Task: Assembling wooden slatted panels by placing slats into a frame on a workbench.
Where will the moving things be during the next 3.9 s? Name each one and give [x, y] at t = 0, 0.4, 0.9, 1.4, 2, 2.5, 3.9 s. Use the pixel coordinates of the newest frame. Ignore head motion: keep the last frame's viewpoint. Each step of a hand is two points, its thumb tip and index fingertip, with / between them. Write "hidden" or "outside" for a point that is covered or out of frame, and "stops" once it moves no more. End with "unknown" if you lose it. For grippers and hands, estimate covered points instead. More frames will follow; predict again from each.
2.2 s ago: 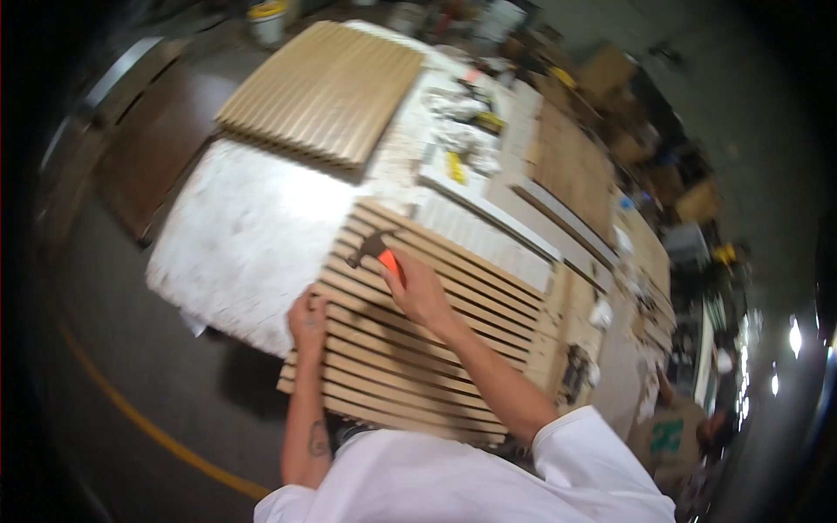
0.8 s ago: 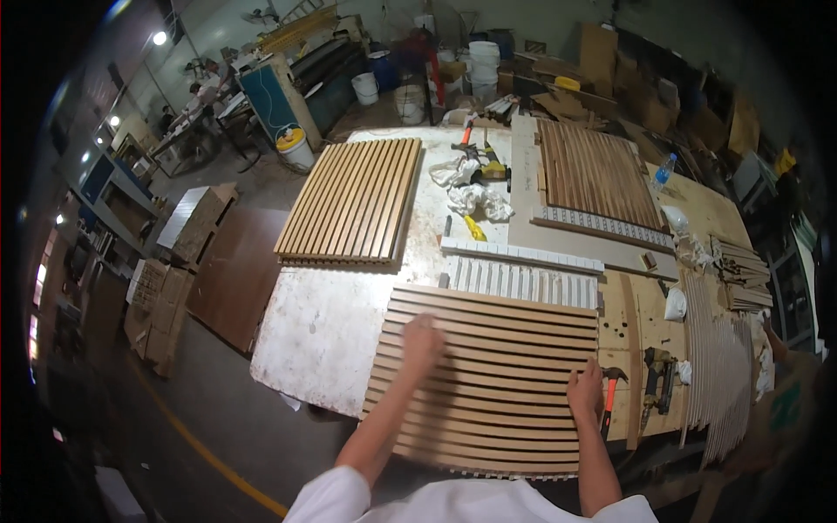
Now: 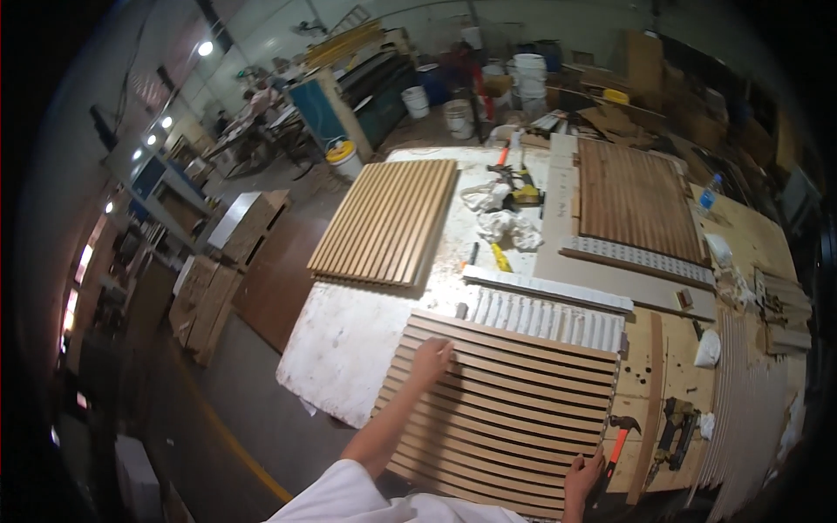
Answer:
slatted panel with black backing: [497, 418] [476, 409] stops
stack of slatted wooden panels: [385, 220] [385, 220] [390, 228] [394, 225] [378, 271] [341, 326] [366, 333]
left hand: [455, 345]/[451, 344] [321, 351]/[330, 354] [319, 262]/[315, 266] [326, 257]/[331, 267] [289, 301]/[298, 305] [261, 355]/[271, 360] [304, 305]/[314, 304]
right hand: [585, 460]/[606, 449] [500, 372]/[518, 356] [426, 267]/[448, 274] [417, 271]/[439, 280] [372, 339]/[402, 349] [341, 413]/[369, 419] [399, 341]/[425, 352]

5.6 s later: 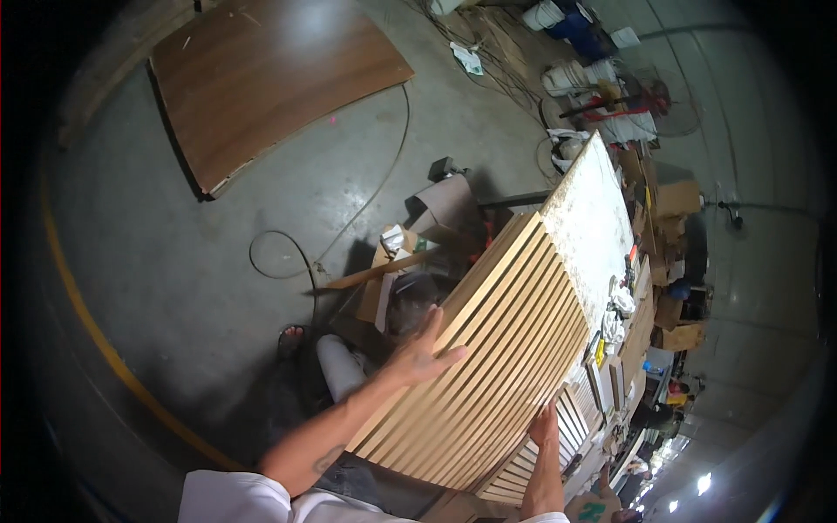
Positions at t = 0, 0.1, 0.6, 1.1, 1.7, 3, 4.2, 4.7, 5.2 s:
slatted panel with black backing: [536, 458] [536, 458] [536, 458] [536, 458] [536, 458] [539, 455] [600, 425] [602, 394] [624, 386]
stack of slatted wooden panels: [481, 360] [478, 361] [488, 361] [487, 363] [486, 365] [515, 399] stops
left hand: [463, 352]/[434, 310] [463, 355]/[432, 310] [472, 370]/[439, 313] [468, 382]/[437, 330] [451, 362]/[418, 320] [474, 482]/[466, 474] [609, 439]/[601, 405] [594, 387]/[588, 362] [590, 493]/[588, 471]
right hand: [556, 401]/[536, 395] [555, 401]/[535, 397] [544, 407]/[531, 407] [519, 422]/[512, 425] [519, 416]/[511, 419] [529, 491]/[530, 492] [616, 450]/[618, 440] [630, 433]/[631, 425] [677, 397]/[676, 384]

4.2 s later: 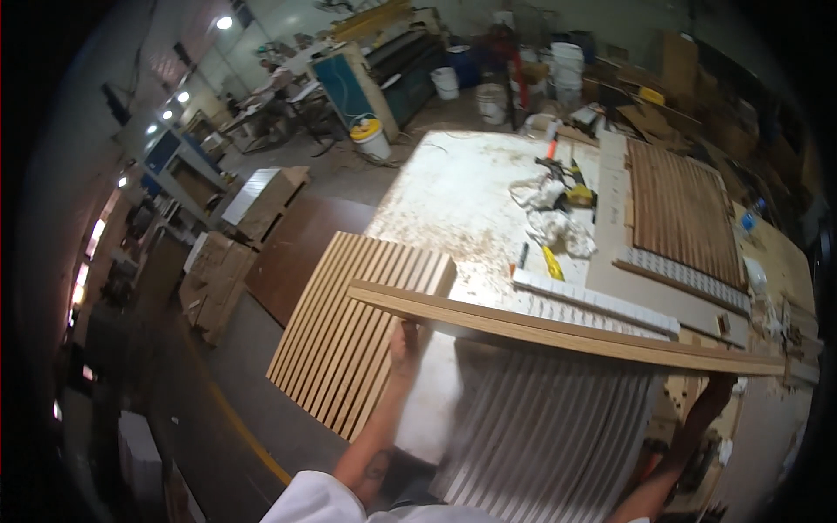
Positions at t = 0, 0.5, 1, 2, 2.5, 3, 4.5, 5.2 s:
slatted panel with black backing: [562, 343] [567, 303] [478, 258] [390, 322] [383, 324] [338, 327] [361, 333] [361, 333]
left hand: [402, 324]/[417, 299] [411, 289]/[439, 276] [314, 372]/[335, 355] [319, 401]/[323, 415] [316, 399]/[323, 416] [339, 431]/[328, 409] [489, 445]/[459, 427] [484, 466]/[469, 451]
right hand: [729, 374]/[730, 355] [734, 325]/[735, 310] [674, 178]/[659, 169] [405, 225]/[417, 218] [395, 234]/[411, 234] [404, 395]/[422, 377] [608, 474]/[629, 476] [701, 465]/[714, 462]

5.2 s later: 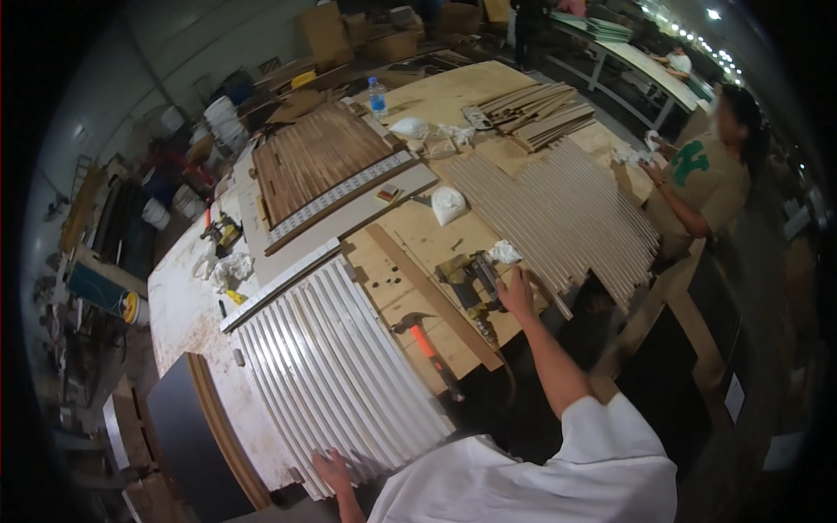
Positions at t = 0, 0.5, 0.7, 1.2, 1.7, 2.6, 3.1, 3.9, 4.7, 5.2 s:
bunch of wooden slats: [504, 225] [504, 225] [504, 225] [504, 225] [506, 220] [499, 225] [512, 246] [532, 322] [297, 393] [295, 410]
left hand: [335, 453]/[316, 453] [347, 481]/[331, 481] [347, 478]/[334, 476] [347, 464]/[337, 459] [351, 464]/[342, 458] [355, 463]/[345, 458] [363, 447]/[352, 441] [511, 326]/[551, 326] [280, 402]/[302, 397] [297, 469]/[302, 464]
right hand: [499, 281]/[515, 265] [453, 286]/[464, 263] [491, 283]/[491, 278] [563, 309]/[576, 298] [550, 298]/[570, 278] [538, 304]/[563, 275] [546, 330]/[570, 298] [542, 440]/[573, 418] [344, 482]/[361, 453] [347, 491]/[364, 469]

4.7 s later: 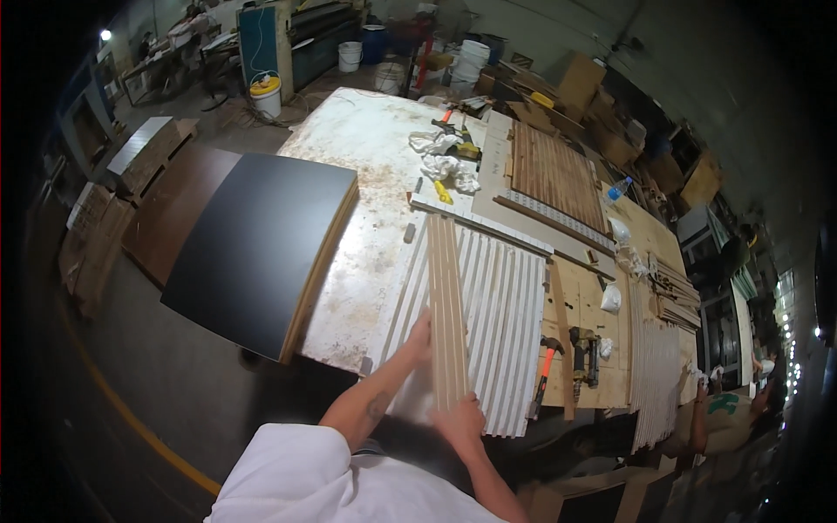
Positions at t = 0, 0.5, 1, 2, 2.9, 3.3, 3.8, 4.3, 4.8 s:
bunch of wooden slats: [447, 311] [422, 319] [412, 321] stops
bunch of wooden slats: hidden hidden hidden [650, 353] [639, 339] [636, 351] [632, 392] [521, 346] [472, 338]
left hand: [434, 304]/[460, 319] [364, 362]/[367, 362] [346, 408]/[349, 415] [371, 440]/[369, 450] [398, 469]/[392, 472] [505, 439]/[488, 447] [608, 386]/[626, 401] [497, 363]/[521, 369] [445, 376]/[442, 387]
right hand: [432, 412]/[465, 400] [387, 418]/[425, 412] [379, 417]/[422, 407] [619, 412]/[626, 418] [604, 398]/[629, 390] [603, 401]/[630, 395] [593, 447]/[625, 440] [507, 443]/[551, 416] [441, 428]/[489, 413]

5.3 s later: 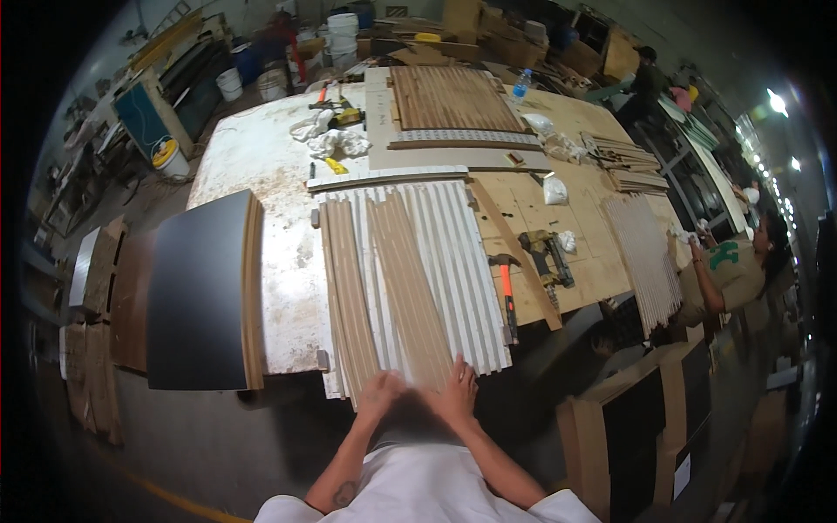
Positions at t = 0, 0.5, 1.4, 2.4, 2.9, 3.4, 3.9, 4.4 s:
bunch of wooden slats: [630, 265] [630, 265] [616, 252] [494, 273] [452, 283] stops
left hand: [399, 377]/[402, 382] [392, 356]/[395, 359] [450, 348]/[448, 349] [479, 286]/[494, 292] [274, 385]/[296, 383] [295, 307]/[304, 310] [329, 281]/[322, 279] [324, 261]/[311, 270]
right hand: [432, 385]/[465, 358] [558, 378]/[564, 375] [611, 308]/[627, 304] [516, 372]/[529, 351] [491, 372]/[513, 354] [364, 414]/[358, 411] [355, 426]/[350, 425] [347, 402]/[342, 420]

